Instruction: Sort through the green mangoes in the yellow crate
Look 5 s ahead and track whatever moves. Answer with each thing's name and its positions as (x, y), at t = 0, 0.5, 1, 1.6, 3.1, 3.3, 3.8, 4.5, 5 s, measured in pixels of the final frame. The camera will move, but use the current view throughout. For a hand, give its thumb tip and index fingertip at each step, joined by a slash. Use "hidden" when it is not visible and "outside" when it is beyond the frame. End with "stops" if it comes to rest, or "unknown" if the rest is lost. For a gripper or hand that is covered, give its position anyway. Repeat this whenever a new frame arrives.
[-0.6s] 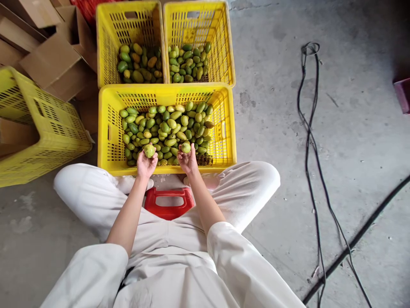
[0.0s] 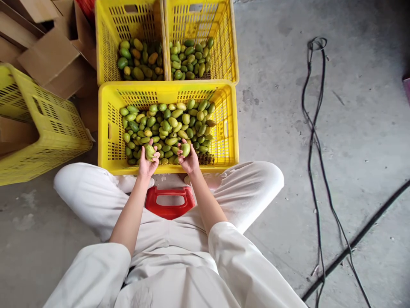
plump yellow-green mango: (149, 152) (149, 151) (144, 152) (148, 156) (146, 152) (151, 152) (157, 156) (156, 152) (151, 157)
left hand: (144, 146)/(150, 140) (144, 147)/(149, 142) (134, 146)/(147, 143) (143, 145)/(150, 148) (141, 149)/(147, 145) (146, 149)/(148, 145) (159, 153)/(158, 147) (153, 147)/(156, 145) (152, 146)/(153, 148)
right hand: (189, 142)/(184, 140) (184, 144)/(182, 143) (191, 142)/(185, 142) (192, 144)/(188, 143) (189, 146)/(186, 142) (184, 147)/(182, 139) (178, 152)/(178, 141) (181, 145)/(182, 145) (183, 146)/(185, 140)

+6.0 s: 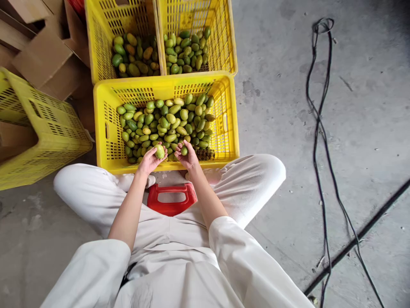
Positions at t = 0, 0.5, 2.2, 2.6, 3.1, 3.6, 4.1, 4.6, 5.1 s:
plump yellow-green mango: (159, 151) (154, 154) (150, 153) (154, 149) (150, 157) (150, 156) (146, 151) (147, 157) (153, 152)
left hand: (157, 147)/(160, 142) (158, 148)/(156, 145) (150, 143)/(149, 144) (150, 144)/(152, 142) (155, 148)/(153, 147) (153, 144)/(149, 149) (141, 147)/(144, 144) (148, 150)/(148, 145) (152, 148)/(153, 145)
right hand: (181, 140)/(184, 145) (184, 141)/(184, 140) (187, 140)/(189, 141) (184, 140)/(188, 143) (182, 139)/(185, 144) (189, 138)/(190, 148) (191, 140)/(189, 134) (184, 142)/(184, 142) (177, 140)/(181, 139)

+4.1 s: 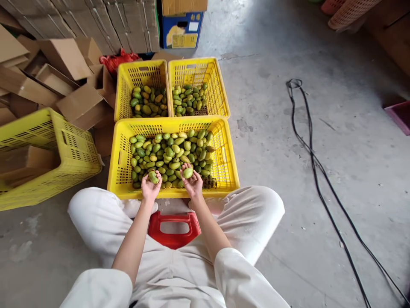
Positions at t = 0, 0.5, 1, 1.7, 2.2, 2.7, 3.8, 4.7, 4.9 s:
plump yellow-green mango: (153, 177) (154, 183) (160, 179) (164, 178) (162, 175) (158, 176) hidden (161, 176) (158, 177)
slender green mango: (188, 173) (189, 182) (188, 171) (185, 174) (188, 175) (183, 175) (188, 172) (187, 170) (187, 174)
left hand: (149, 173)/(152, 171) (155, 176)/(156, 172) (160, 175)/(160, 172) (169, 175)/(163, 172) (170, 176)/(159, 169) (165, 175)/(160, 171) unknown
right hand: (194, 170)/(192, 164) (189, 171)/(188, 170) (182, 169)/(185, 168) (181, 173)/(184, 170) (183, 175)/(188, 168) (179, 177)/(183, 170) (184, 173)/(188, 165) (183, 173)/(187, 166) (183, 173)/(189, 171)

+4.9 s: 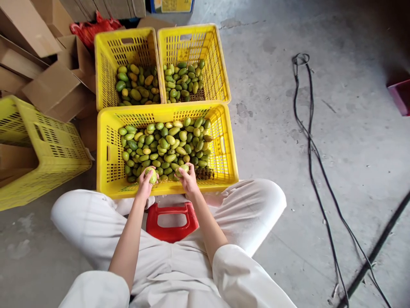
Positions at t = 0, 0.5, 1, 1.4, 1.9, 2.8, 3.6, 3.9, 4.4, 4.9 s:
plump yellow-green mango: (152, 175) (144, 175) (143, 174) (150, 179) (150, 178) (153, 173) (147, 173) (149, 179) (155, 175) (151, 180)
slender green mango: (183, 170) (189, 171) (185, 173) (190, 173) (188, 170) (189, 170) (191, 167) (190, 173) (186, 165) (188, 174)
left hand: (153, 170)/(153, 169) (142, 168)/(145, 167) (137, 170)/(144, 168) (146, 173)/(149, 170) (148, 172)/(152, 170) (148, 167)/(151, 164) (144, 170)/(148, 166) (147, 170)/(147, 170) (150, 171)/(154, 166) (154, 170)/(153, 171)
right hand: (179, 169)/(185, 166) (191, 167)/(189, 165) (189, 170)/(186, 163) (195, 166)/(190, 166) (190, 165)/(186, 163) (190, 166)/(191, 164) (194, 163)/(193, 160) (191, 165)/(193, 163) (191, 164)/(190, 160) (189, 162)/(191, 166)

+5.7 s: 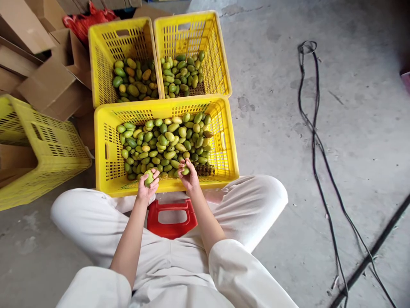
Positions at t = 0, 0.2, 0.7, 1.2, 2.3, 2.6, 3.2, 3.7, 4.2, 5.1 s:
plump yellow-green mango: (149, 178) (150, 181) (156, 175) (150, 180) (151, 170) (154, 176) (150, 175) (149, 172) (157, 170) (155, 177)
left hand: (149, 171)/(150, 173) (153, 177)/(152, 174) (153, 173)/(155, 166) (153, 178)/(152, 173) (146, 166)/(151, 162) (154, 170)/(156, 166) (149, 166)/(152, 167) (144, 165)/(151, 163) (154, 169)/(157, 162) (152, 167)/(156, 170)
right hand: (186, 160)/(188, 162) (186, 160)/(189, 164) (185, 163)/(189, 159) (185, 163)/(189, 159) (188, 161)/(185, 154) (183, 164)/(182, 157) (191, 159)/(190, 160) (187, 160)/(189, 161) (193, 160)/(190, 161) (189, 163)/(187, 156)

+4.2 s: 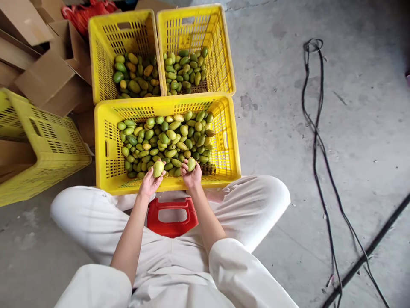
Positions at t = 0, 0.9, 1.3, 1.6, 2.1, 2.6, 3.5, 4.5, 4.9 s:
plump yellow-green mango: (158, 169) (156, 175) (152, 171) (150, 169) (146, 170) (151, 171) (159, 172) (124, 68) hidden
slender green mango: (191, 164) (186, 166) (190, 162) (189, 164) (185, 161) (187, 163) (189, 71) hidden hidden
left hand: (155, 167)/(158, 160) (153, 165)/(157, 169) unknown
right hand: (194, 158)/(192, 159) (190, 162)/(188, 154) (196, 156)/(190, 157) (191, 158)/(189, 157) (190, 157)/(187, 159) (190, 159)/(189, 157) (202, 106)/(194, 104) (187, 167)/(184, 172) (187, 167)/(184, 173)

